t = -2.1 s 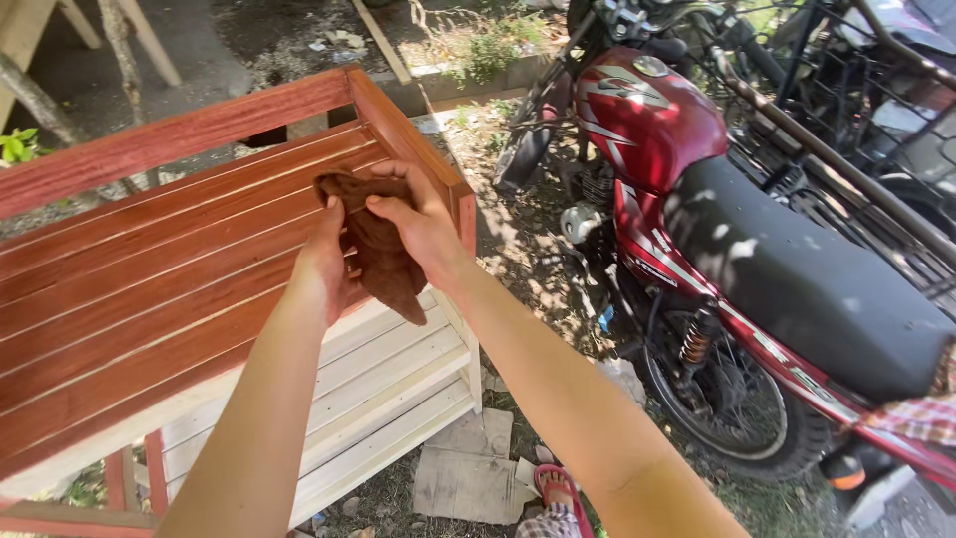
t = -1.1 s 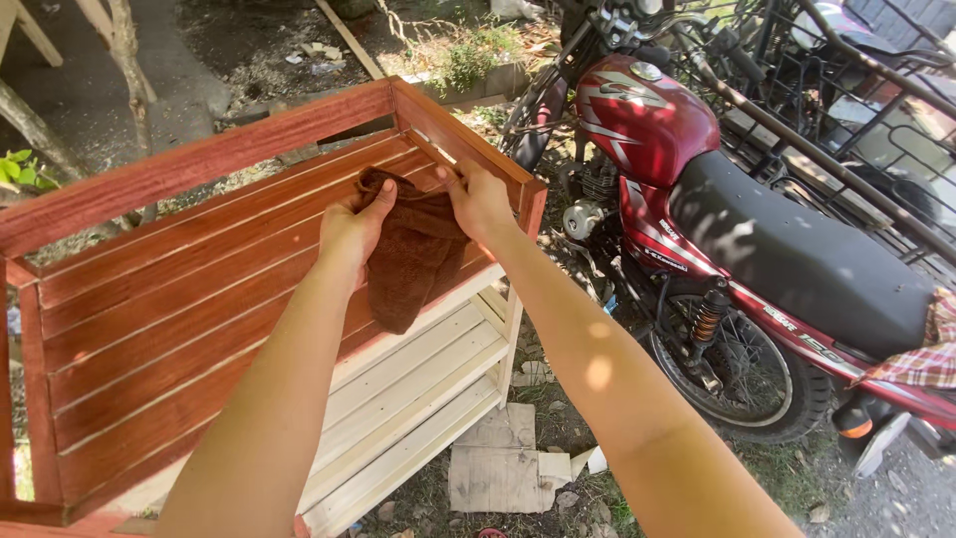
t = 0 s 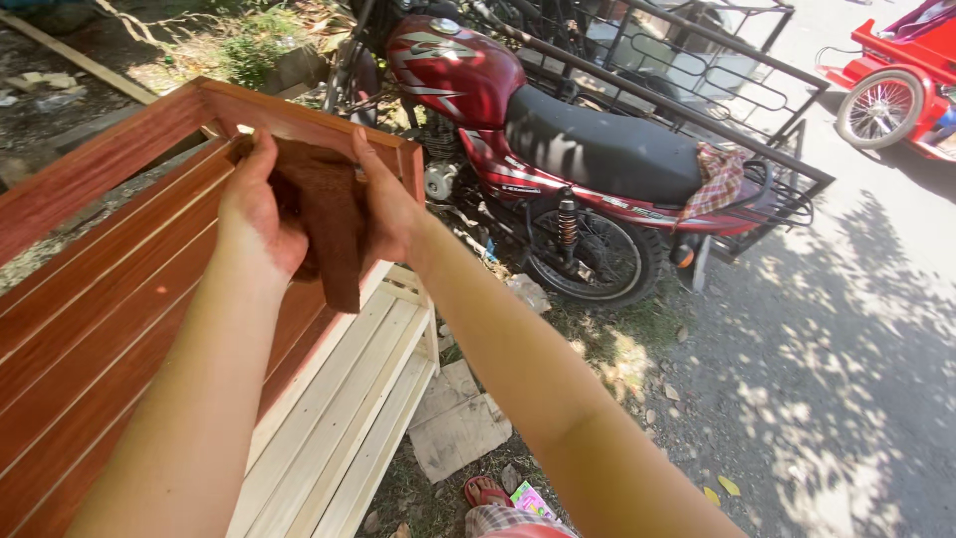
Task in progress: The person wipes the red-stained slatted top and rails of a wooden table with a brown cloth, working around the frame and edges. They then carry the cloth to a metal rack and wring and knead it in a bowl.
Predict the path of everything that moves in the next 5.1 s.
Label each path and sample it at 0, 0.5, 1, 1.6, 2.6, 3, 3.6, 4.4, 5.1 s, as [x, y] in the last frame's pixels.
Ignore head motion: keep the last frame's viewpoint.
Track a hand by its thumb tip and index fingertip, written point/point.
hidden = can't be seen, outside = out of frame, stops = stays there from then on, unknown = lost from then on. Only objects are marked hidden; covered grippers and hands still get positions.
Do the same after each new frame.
brown cloth: [323, 212] [310, 216] [352, 239] [318, 215] [329, 194] [363, 208] [389, 200] [343, 223] [314, 232]
left hand: [258, 127]/[292, 123] [478, 181]/[463, 113] [328, 183]/[294, 132] [245, 162]/[291, 182] [270, 174]/[308, 185] [312, 219]/[273, 195] [300, 277]/[295, 268] [312, 243]/[301, 245] [130, 387]/[106, 379]
right hand: [359, 128]/[296, 176] [345, 182]/[342, 181] [337, 180]/[330, 174] [320, 138]/[325, 166] [358, 135]/[314, 155] [354, 174]/[356, 159] [392, 165]/[403, 158] [337, 188]/[348, 169] [299, 253]/[331, 214]

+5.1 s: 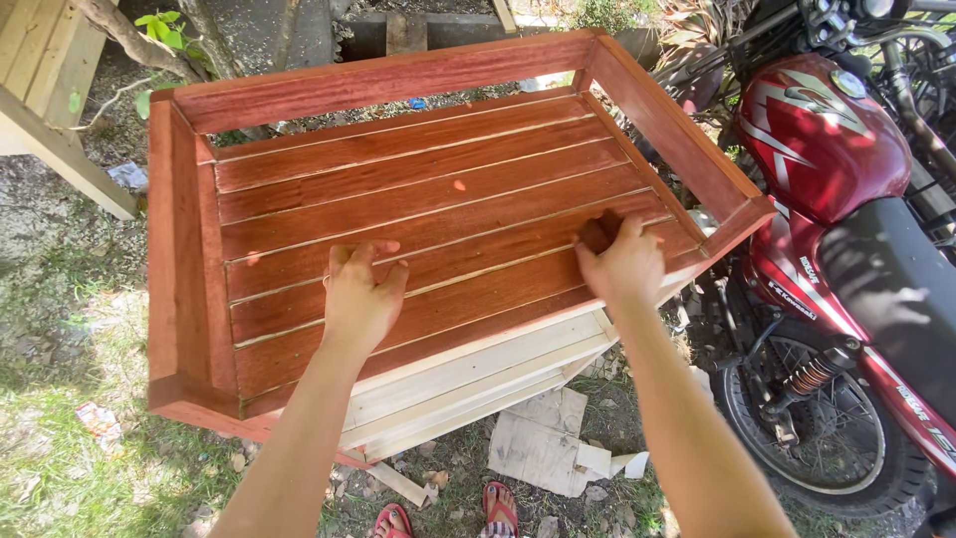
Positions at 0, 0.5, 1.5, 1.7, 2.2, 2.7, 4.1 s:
brown cloth: [600, 233] [622, 224] [663, 206] [660, 183] [533, 193] [223, 272] [599, 173]
left hand: [401, 267]/[391, 248] [287, 274]/[278, 252] [428, 265]/[417, 247] [430, 250]/[420, 231] [359, 251]/[344, 236] [236, 253]/[219, 236] [406, 254]/[390, 233]
right hand: [575, 243]/[627, 227] [256, 348]/[309, 292] [654, 229]/[667, 188] [660, 208]/[659, 164] [522, 208]/[556, 183] [210, 299]/[236, 256] [587, 189]/[614, 154]

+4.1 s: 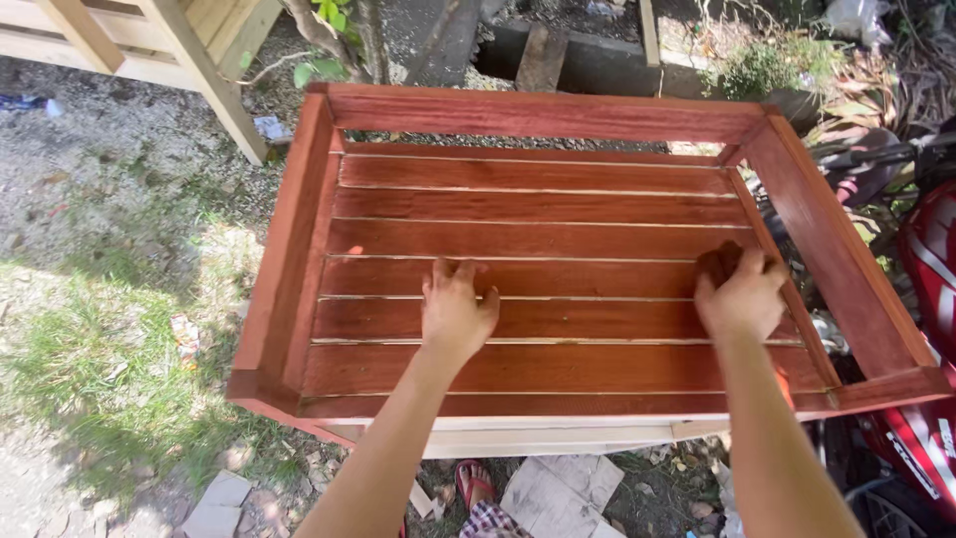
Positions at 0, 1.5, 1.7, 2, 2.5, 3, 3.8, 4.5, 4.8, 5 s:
brown cloth: [723, 265] [737, 237] [726, 220] [549, 212] [335, 208] [649, 233] [404, 252] [716, 191] [644, 183] [501, 175]
left hand: [489, 294]/[479, 268] [487, 274]/[479, 247] [462, 260]/[454, 233] [427, 243]/[416, 219] [348, 242]/[340, 217] [460, 230]/[455, 207] [402, 255]/[396, 234] [453, 211]/[444, 191] [412, 220]/[402, 201] [386, 228]/[373, 207]
right hand: [702, 277]/[748, 249] [721, 267]/[754, 222] [704, 229]/[752, 209] [534, 228]/[582, 201] [337, 243]/[340, 203] [637, 264]/[671, 214] [407, 274]/[400, 234] [699, 215]/[747, 167] [636, 210]/[663, 167] [498, 207]/[506, 161]

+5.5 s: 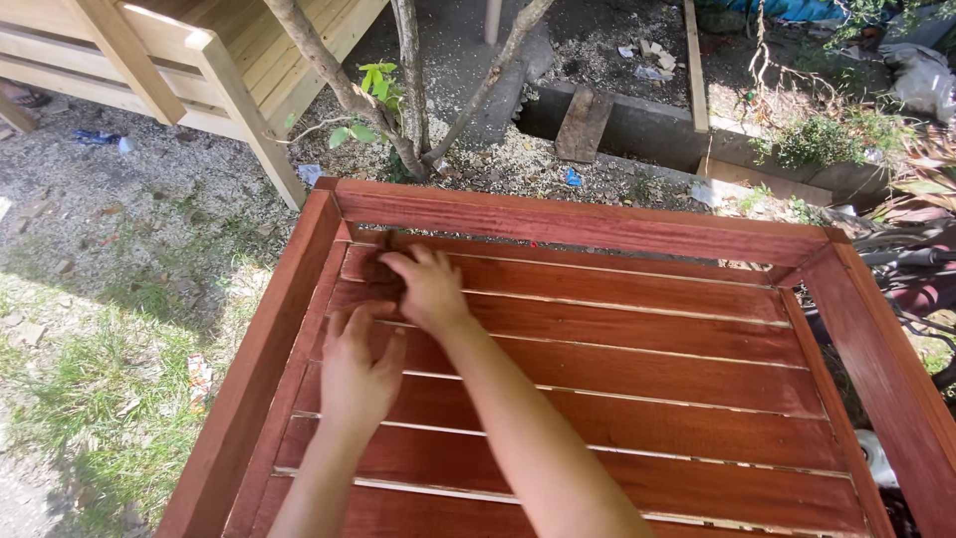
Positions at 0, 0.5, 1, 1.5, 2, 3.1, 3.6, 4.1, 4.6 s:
brown cloth: [385, 266] [758, 288] [431, 270] [489, 272] [721, 302] [781, 429] [795, 373] [722, 369] [730, 394]
left hand: [397, 329]/[388, 303] [490, 335]/[486, 311] [416, 330]/[408, 306] [430, 306]/[420, 284] [503, 361]/[500, 334] [541, 443]/[547, 414] [546, 434]/[552, 407] [637, 449]/[642, 423] [658, 424]/[662, 398]
right hand: [408, 294]/[385, 258] [746, 315]/[778, 279] [426, 315]/[429, 267] [508, 308]/[499, 260] [710, 338]/[727, 293] [763, 468]/[795, 422] [792, 401]/[803, 370] [735, 403]/[752, 363] [728, 440]/[742, 391]

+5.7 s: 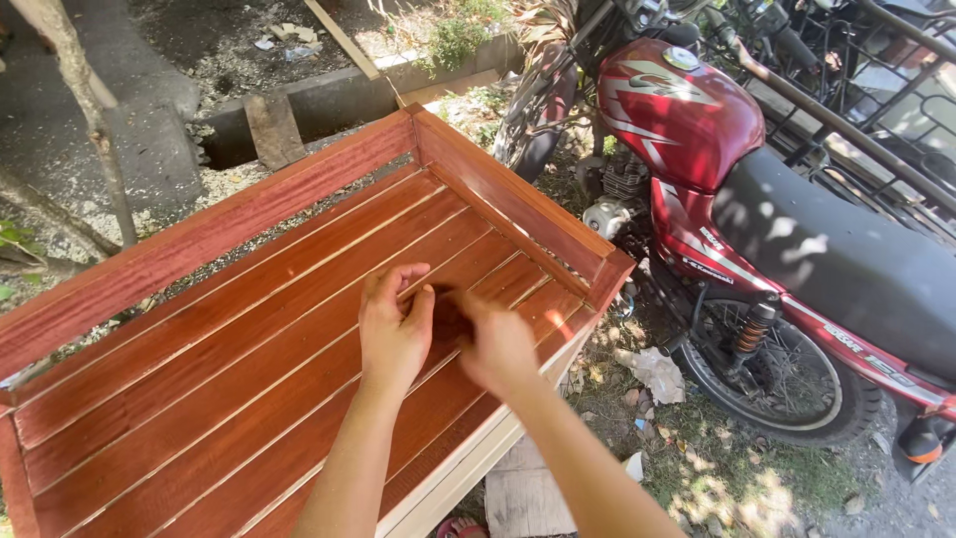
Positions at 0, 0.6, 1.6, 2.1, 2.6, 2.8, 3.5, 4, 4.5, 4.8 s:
brown cloth: [447, 317] [444, 369] [560, 302] [433, 318] [400, 163] [416, 180] [370, 202] [229, 271] [412, 173] [362, 196]
left hand: [426, 289]/[424, 269] [431, 314]/[427, 293] [487, 302]/[484, 281] [377, 266]/[375, 247] [357, 272]/[347, 252] [359, 252]/[353, 234] [303, 248]/[294, 231] [225, 288]/[212, 271] [204, 306]/[191, 294] [144, 352]/[127, 340]
right hand: [469, 342]/[454, 298] [463, 394]/[454, 349] [588, 343]/[574, 302] [464, 340]/[451, 296] [412, 183]/[396, 162] [417, 202]/[408, 184] [372, 226]/[369, 197] [245, 299]/[226, 273] [413, 202]/[409, 160] [353, 220]/[359, 188]

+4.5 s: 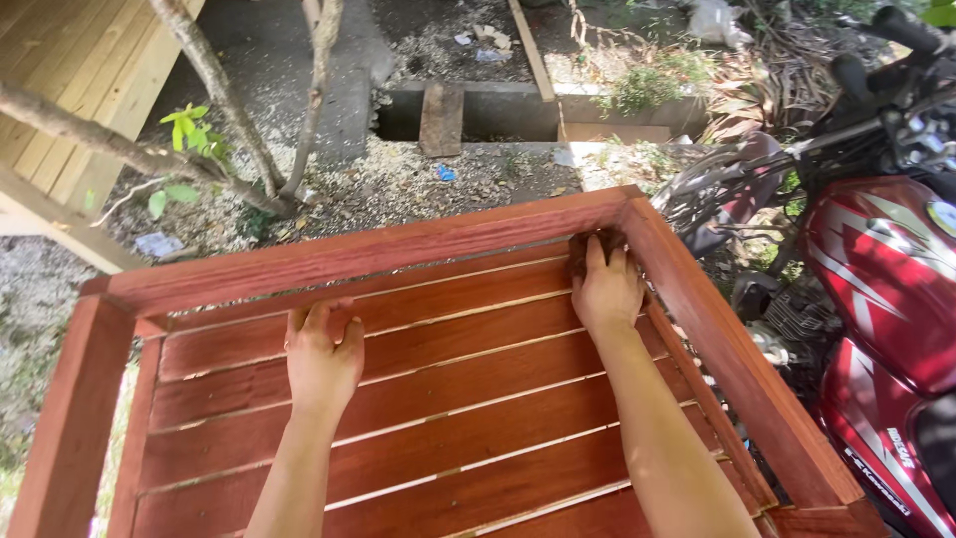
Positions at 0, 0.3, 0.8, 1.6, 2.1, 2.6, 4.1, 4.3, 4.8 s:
brown cloth: [592, 251] [532, 257] [223, 311] [173, 331] [191, 350] [213, 375] [585, 320] [461, 342] outside
left hand: [353, 322]/[347, 304] [288, 349]/[280, 330] [72, 413]/[55, 386] outside [38, 443]/[21, 411] [91, 462]/[84, 431] [338, 481]/[327, 458] outside/[234, 516] outside
right hand: [579, 280]/[594, 236] [513, 277]/[532, 247] [202, 351]/[219, 299] [174, 348]/[179, 297] [179, 391]/[185, 337] [201, 416]/[195, 399] [579, 330]/[586, 312] [460, 353]/[461, 333] outside

